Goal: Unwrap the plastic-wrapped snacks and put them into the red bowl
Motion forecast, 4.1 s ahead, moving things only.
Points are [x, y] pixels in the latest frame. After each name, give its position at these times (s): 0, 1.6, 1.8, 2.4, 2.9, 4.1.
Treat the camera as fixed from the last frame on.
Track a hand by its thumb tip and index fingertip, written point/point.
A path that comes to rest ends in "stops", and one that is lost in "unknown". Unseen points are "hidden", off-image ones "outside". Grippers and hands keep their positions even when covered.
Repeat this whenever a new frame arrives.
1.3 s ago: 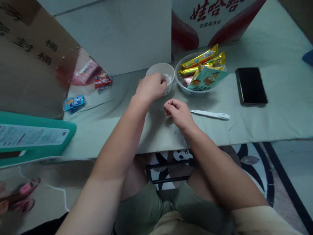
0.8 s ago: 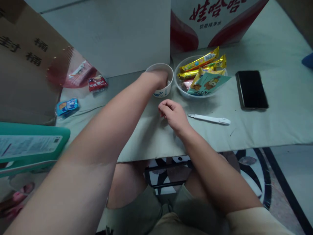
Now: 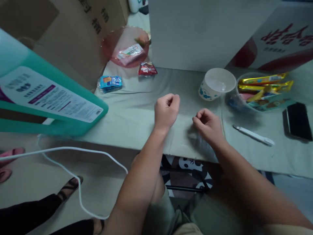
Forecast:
red and white snack packet: [147, 69] [196, 114] [195, 116] [201, 116] [203, 111] [205, 115]
white utility knife: [254, 135] [254, 135] [254, 135] [254, 135] [254, 135] [226, 120]
clear plastic wrap sheet: [147, 69] [193, 115] [190, 116] [196, 117] [198, 112] [197, 115]
left hand: [178, 95]/[175, 108] [218, 113]/[210, 106] [218, 115]/[210, 106] [220, 116]/[211, 108] [213, 110]/[203, 104] [209, 121]/[208, 94]

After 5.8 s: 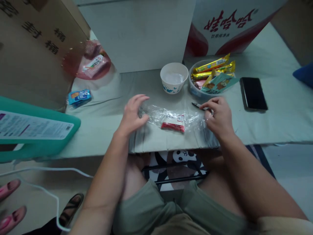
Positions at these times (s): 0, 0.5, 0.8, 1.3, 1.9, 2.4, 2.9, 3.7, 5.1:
red and white snack packet: [173, 123] [173, 122] [173, 126] [173, 123] [179, 126] [225, 58] [205, 76] stops
clear plastic wrap sheet: [172, 118] [168, 117] [172, 129] [169, 134] [171, 128] [169, 123] [163, 128] [179, 122] [178, 121]
left hand: [146, 115]/[149, 100] [154, 124]/[151, 128] [159, 139]/[152, 146] [169, 126]/[167, 123] [158, 110]/[159, 117] [153, 107]/[153, 114] [158, 110]/[160, 117] [150, 112]/[149, 98] [156, 113]/[152, 99]
right hand: [207, 110]/[200, 109] [192, 122]/[189, 124] [190, 139]/[189, 143] [186, 127]/[181, 116] [180, 134]/[176, 119] [217, 76]/[216, 59] [183, 116]/[188, 94] [203, 102]/[200, 102] [205, 98]/[207, 100]

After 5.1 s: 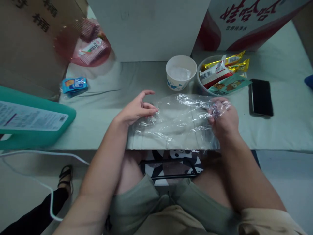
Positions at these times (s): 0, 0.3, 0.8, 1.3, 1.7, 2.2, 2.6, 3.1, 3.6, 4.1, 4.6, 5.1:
clear plastic wrap sheet: [180, 121] [175, 115] [176, 123] [178, 118] [182, 118] [177, 122] [162, 138] [174, 104] [178, 100] [178, 113] [173, 118] [174, 113]
left hand: [158, 111]/[154, 95] [137, 92]/[134, 92] [154, 118]/[144, 90] [149, 108]/[148, 101] [153, 107]/[144, 114] [154, 96]/[144, 106] [158, 102]/[149, 110] [168, 111]/[163, 101] [171, 119]/[163, 87] [168, 117]/[162, 116] [165, 99]/[157, 104] [171, 113]/[168, 110]
right hand: [211, 99]/[212, 101] [214, 104]/[218, 102] [220, 105]/[226, 99] [215, 119]/[218, 108] [226, 118]/[226, 122] [214, 112]/[223, 99] [164, 133]/[166, 131] [181, 111]/[187, 105] [192, 117]/[191, 108] [194, 119]/[192, 122] [186, 126]/[186, 126] [189, 115]/[188, 109]

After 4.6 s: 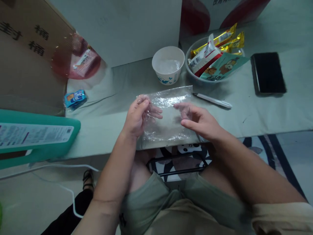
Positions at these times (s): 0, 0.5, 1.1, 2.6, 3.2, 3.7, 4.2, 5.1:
blue snack packet: [75, 99] [75, 99] [75, 99] [75, 99] [75, 99] [75, 99] [87, 107] [175, 89]
clear plastic wrap sheet: [167, 115] [169, 109] [173, 106] hidden [168, 64] stops
clear plastic wrap sheet: [75, 99] [75, 99] [75, 99] [75, 99] [75, 99] [75, 99] [87, 107] [175, 89]
left hand: [152, 97]/[148, 103] [164, 110]/[162, 107] [159, 101]/[157, 97] unknown
right hand: [178, 122]/[180, 121] [183, 109]/[181, 103] [186, 107]/[190, 104] [194, 89]/[193, 93] [176, 106]/[176, 103] [111, 110]/[105, 107] [93, 112]/[88, 107] [182, 93]/[179, 87]

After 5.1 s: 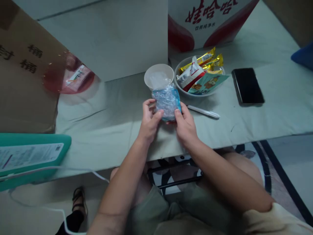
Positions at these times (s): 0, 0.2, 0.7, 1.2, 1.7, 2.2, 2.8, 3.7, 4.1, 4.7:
blue snack packet: [167, 104] [164, 108] [149, 109] [156, 130] [158, 129] [161, 126] [161, 123] [157, 115] [150, 115] [167, 127]
white utility knife: [202, 112] [202, 112] [195, 111] [183, 118] [172, 130] [176, 120] [175, 120] [179, 128] [192, 113] [197, 110]
clear plastic wrap sheet: [167, 104] [164, 108] [149, 109] [157, 131] [158, 129] [161, 126] [161, 122] [157, 115] [151, 115] [160, 124]
left hand: [163, 110]/[155, 102] [163, 110]/[158, 104] [149, 112]/[144, 104] [148, 115]/[142, 108] [154, 132]/[156, 127] [156, 124]/[156, 118] [160, 124]/[158, 111] [152, 114]/[146, 107] [148, 111]/[141, 109] [140, 117]/[138, 117]
right hand: [173, 108]/[170, 102] [174, 109]/[168, 105] [194, 114]/[194, 111] [181, 120]/[178, 117] [166, 127]/[166, 129] [172, 120]/[173, 121] [171, 119]/[170, 121] [180, 132]/[182, 139] [194, 115]/[192, 115] [185, 128]/[175, 128]

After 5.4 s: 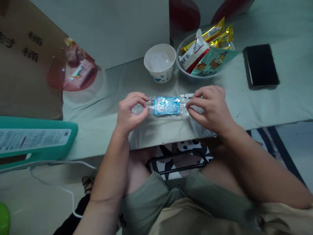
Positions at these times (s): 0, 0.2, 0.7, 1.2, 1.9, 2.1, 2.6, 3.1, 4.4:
blue snack packet: [166, 106] [167, 108] [165, 106] [164, 106] [214, 67] [279, 14] [201, 39] [207, 41] [199, 37]
clear plastic wrap sheet: [167, 107] [169, 114] [167, 121] [165, 123] [174, 116] [176, 115] [174, 115] [173, 114] [153, 124]
left hand: [148, 108]/[145, 110] [150, 134]/[148, 132] [150, 106]/[147, 103] [149, 96]/[144, 97] [145, 95]/[143, 96] [146, 95]/[144, 96] [149, 94]/[147, 97] [148, 94]/[147, 97] [121, 116]/[118, 114]
right hand: [187, 107]/[185, 109] [181, 130]/[181, 132] [179, 114]/[175, 103] [170, 115]/[160, 101] [218, 78]/[219, 62] [280, 26]/outside [206, 34]/[209, 30] outside/[223, 11] [171, 109]/[172, 101]

